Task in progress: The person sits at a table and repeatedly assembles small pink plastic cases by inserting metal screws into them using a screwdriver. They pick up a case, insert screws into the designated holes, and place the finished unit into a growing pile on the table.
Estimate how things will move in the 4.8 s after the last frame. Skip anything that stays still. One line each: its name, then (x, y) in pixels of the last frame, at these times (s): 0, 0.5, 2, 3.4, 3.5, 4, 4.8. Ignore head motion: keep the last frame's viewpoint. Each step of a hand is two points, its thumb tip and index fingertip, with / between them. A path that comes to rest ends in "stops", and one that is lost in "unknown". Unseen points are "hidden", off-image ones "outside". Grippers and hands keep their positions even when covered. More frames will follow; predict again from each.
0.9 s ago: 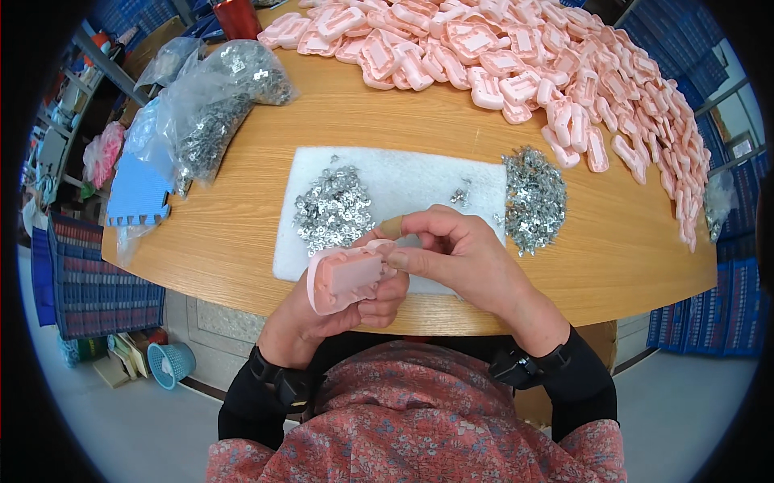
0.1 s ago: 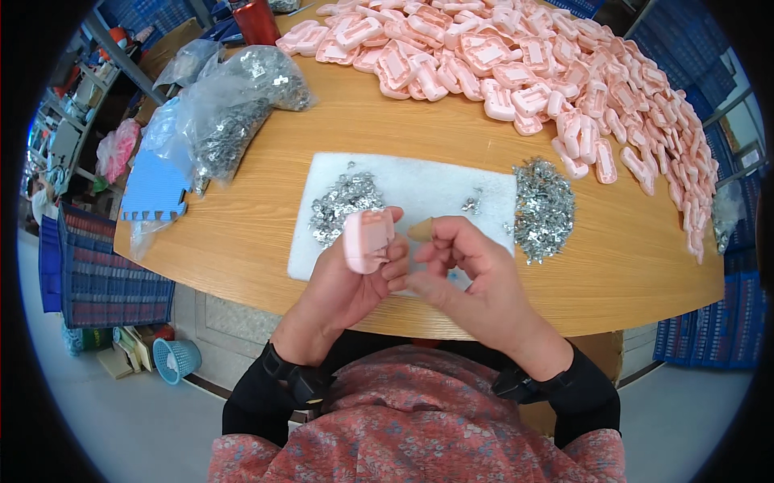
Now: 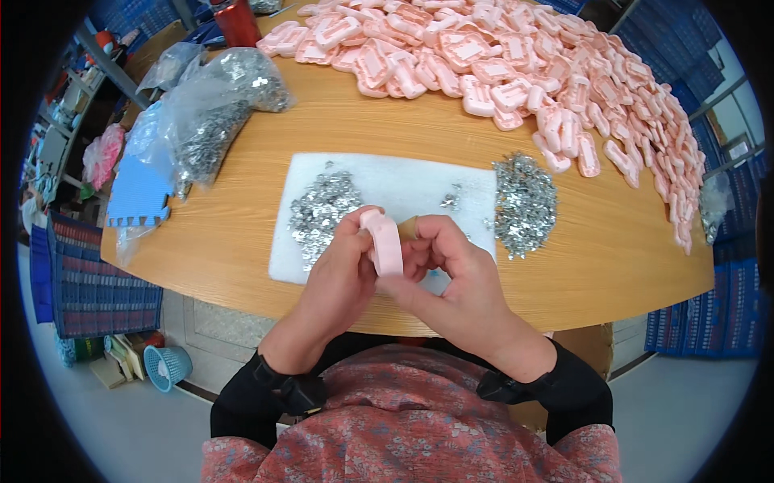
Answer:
pink plastic case: (383, 245) (407, 313) (407, 247) (433, 283) (435, 286) (399, 270) (393, 264)
left hand: (360, 220)/(382, 213) (419, 322)/(436, 300) (425, 237)/(436, 217) (419, 243)/(439, 235) (422, 258)/(435, 241) (411, 251)/(437, 247) (404, 232)/(432, 240)
right hand: (384, 279)/(402, 247) (439, 312)/(436, 280) (456, 261)/(459, 261) (446, 256)/(444, 251) (448, 258)/(446, 253) (450, 255)/(448, 237) (435, 276)/(436, 256)

